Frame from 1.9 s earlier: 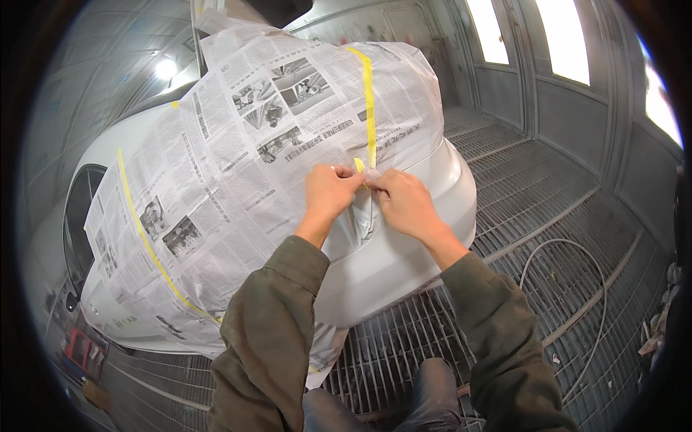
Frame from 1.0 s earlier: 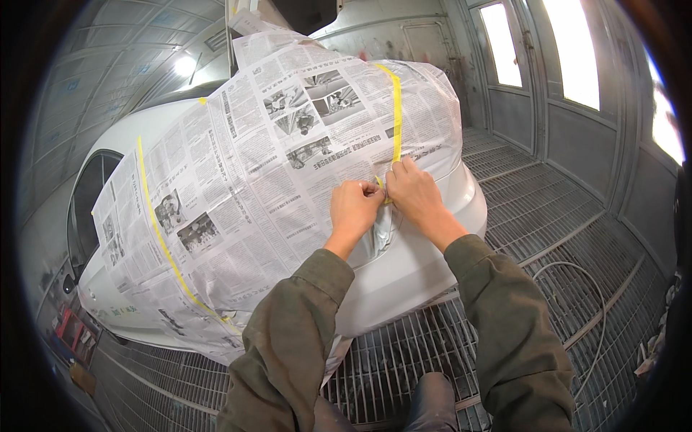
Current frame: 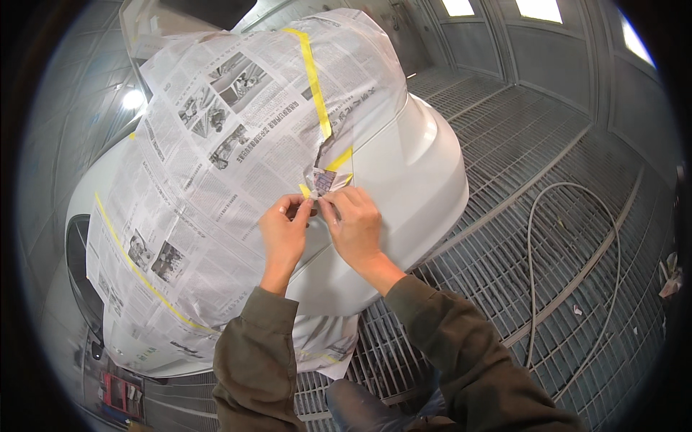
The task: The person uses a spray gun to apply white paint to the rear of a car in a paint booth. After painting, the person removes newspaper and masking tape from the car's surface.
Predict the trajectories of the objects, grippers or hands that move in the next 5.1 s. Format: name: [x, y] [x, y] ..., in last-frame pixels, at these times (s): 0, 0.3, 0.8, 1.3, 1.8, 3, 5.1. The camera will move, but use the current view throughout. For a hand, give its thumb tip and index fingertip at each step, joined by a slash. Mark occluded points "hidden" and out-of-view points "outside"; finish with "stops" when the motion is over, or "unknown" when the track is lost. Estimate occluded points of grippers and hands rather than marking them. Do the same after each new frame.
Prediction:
newspaper sheet with blue picture and red lettering: [189, 254] [189, 254] [189, 254] [189, 254] [189, 254] [222, 250] [221, 245]
newspaper sheet with black-and-white photo collage: [232, 113] [231, 113] [234, 119] [234, 132] [263, 120] [248, 89] [248, 89]
left hand: [309, 200]/[308, 202] [295, 218]/[295, 217] [293, 242]/[278, 236] [241, 252]/[227, 246] [215, 209]/[206, 203] [279, 254]/[255, 253] [194, 272]/[193, 274]
right hand: [324, 202]/[329, 200] [311, 220]/[315, 217] [294, 263]/[297, 258] [304, 323]/[303, 310] [303, 229]/[308, 217] [204, 199]/[221, 193] [161, 223]/[170, 224]

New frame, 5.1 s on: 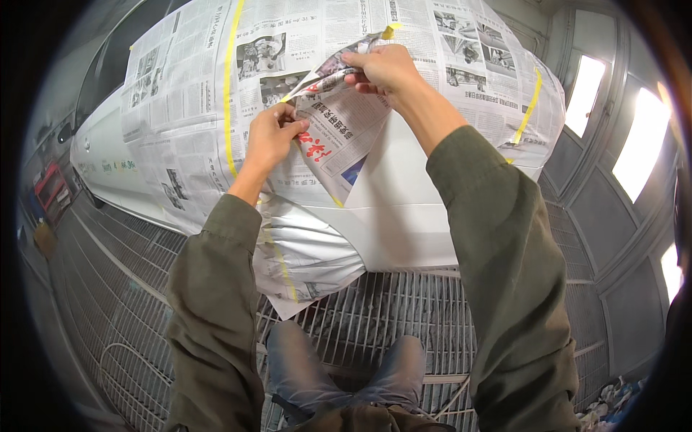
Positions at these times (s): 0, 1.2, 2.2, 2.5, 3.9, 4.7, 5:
newspaper sheet with blue picture and red lettering: [330, 124] [287, 111] [294, 99] [298, 95] [281, 88] [294, 75] [317, 64]
left hand: [306, 123]/[300, 123] [234, 80]/[229, 84] [248, 72]/[238, 82] [267, 65]/[250, 74] [245, 101]/[241, 84] [264, 123]/[262, 104] [245, 117]/[242, 102]
right hand: [343, 56]/[349, 65] [329, 27]/[334, 38] [327, 4]/[333, 12] outside/[321, 2] [394, 19]/[392, 14] [492, 194]/[479, 177] [496, 214]/[482, 199]

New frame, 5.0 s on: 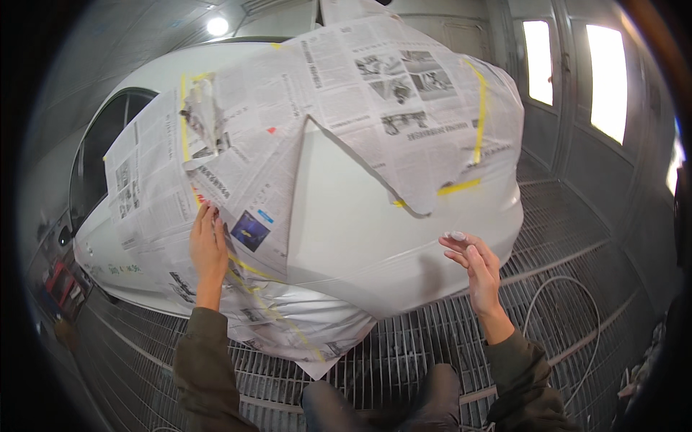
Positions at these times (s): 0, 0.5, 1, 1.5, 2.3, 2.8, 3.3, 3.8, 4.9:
newspaper sheet with black-and-white photo collage: [400, 97] [400, 97] [406, 94] [408, 88] [417, 76] [412, 89] [410, 92] [404, 78] [423, 82]
left hand: [220, 222]/[213, 208] [370, 211]/[379, 197] [409, 173]/[416, 159] [402, 89]/[386, 87] [415, 80]/[413, 61] [414, 105]/[419, 96] [384, 113]/[385, 98] [327, 159]/[326, 142] outside
right hand: [471, 245]/[454, 234] [445, 201]/[436, 205] [451, 170]/[442, 177] [497, 153]/[502, 145] [468, 116]/[472, 116] [460, 111]/[466, 110] [480, 97]/[474, 108] [495, 93]/[491, 100] unknown

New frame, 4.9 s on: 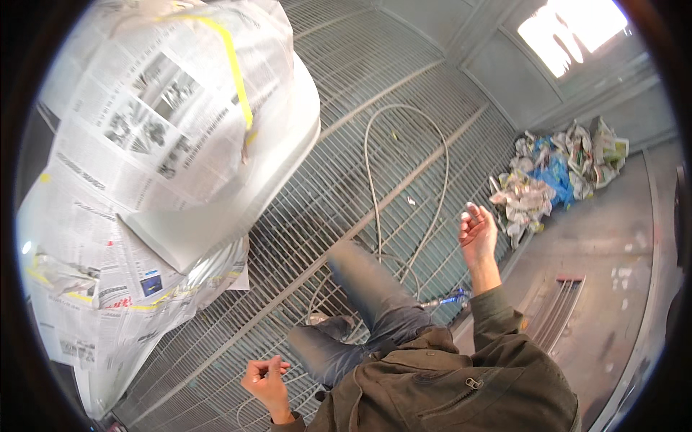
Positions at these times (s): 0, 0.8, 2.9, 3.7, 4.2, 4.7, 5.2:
left hand: [273, 354]/[272, 365] [530, 235]/[526, 228] outside outside outside outside outside
right hand: [483, 207]/[470, 206] [479, 169]/[470, 179] outside outside outside outside outside

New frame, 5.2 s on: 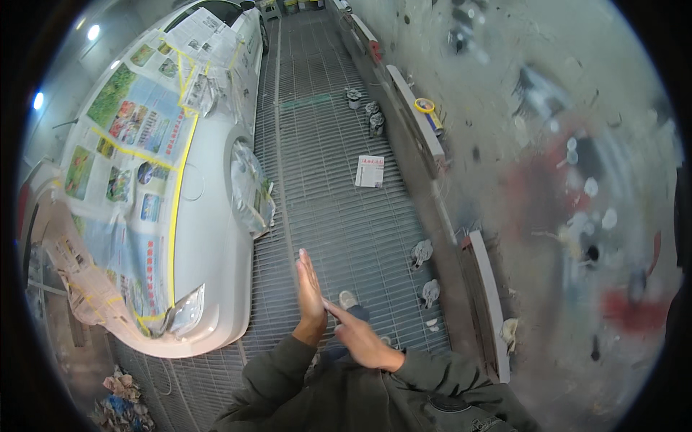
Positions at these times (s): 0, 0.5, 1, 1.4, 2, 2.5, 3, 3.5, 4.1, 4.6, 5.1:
roll of yellow masking tape: [425, 105] [425, 105] [425, 113] [427, 109] [349, 270] outside outside outside [100, 408] [80, 364] [72, 338]
left hand: [297, 267]/[304, 252] [279, 233]/[285, 231] [290, 246]/[296, 252] [299, 268]/[306, 271] [316, 407]/[315, 394] outside outside outside [116, 425]/[118, 424] [89, 375]/[91, 375] [77, 337]/[78, 335]
right hand: [338, 327]/[326, 303] [422, 130]/[426, 135] [428, 126]/[428, 120] [424, 115]/[427, 112] [337, 272]/[345, 268] [245, 427]/[255, 427] outside outside [103, 407]/[106, 409] [84, 365]/[86, 367] [76, 339]/[77, 340]

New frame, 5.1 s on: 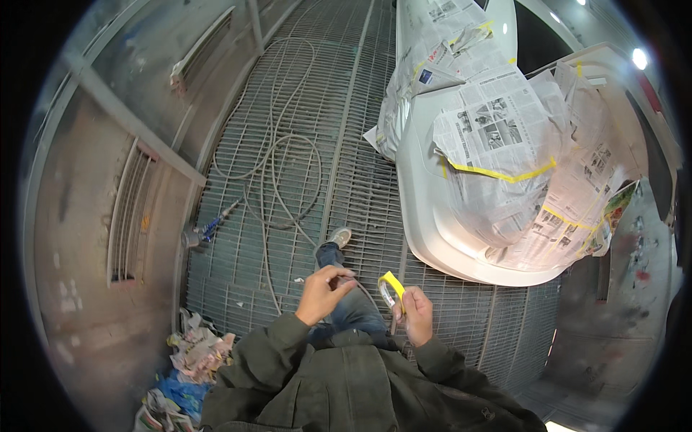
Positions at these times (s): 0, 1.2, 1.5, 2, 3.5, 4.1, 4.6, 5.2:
newspaper sheet with black-and-white photo collage: [487, 127] [487, 127] [487, 127] [494, 125] [494, 125] [493, 126] [506, 117] [509, 115]
roll of yellow masking tape: [393, 293] [320, 155] [288, 145] [296, 163] [326, 170] [469, 179] [524, 170] [522, 175]
small piece of yellow tape: hidden [414, 120] [424, 139] [431, 127] [453, 92] [414, 79] [470, 86] [496, 96]
left hand: [350, 281]/[349, 273] [414, 118]/[416, 115] [423, 139]/[426, 136] [432, 129]/[438, 127] [449, 93]/[457, 89] [411, 80]/[417, 74] [464, 86]/[469, 77] [495, 95]/[495, 91]
right hand: [402, 292]/[395, 294] [338, 170]/[337, 165] [296, 161]/[297, 156] [302, 180]/[305, 174] [333, 184]/[334, 180] [452, 172]/[462, 164] [516, 166]/[529, 172] [514, 168]/[527, 174]

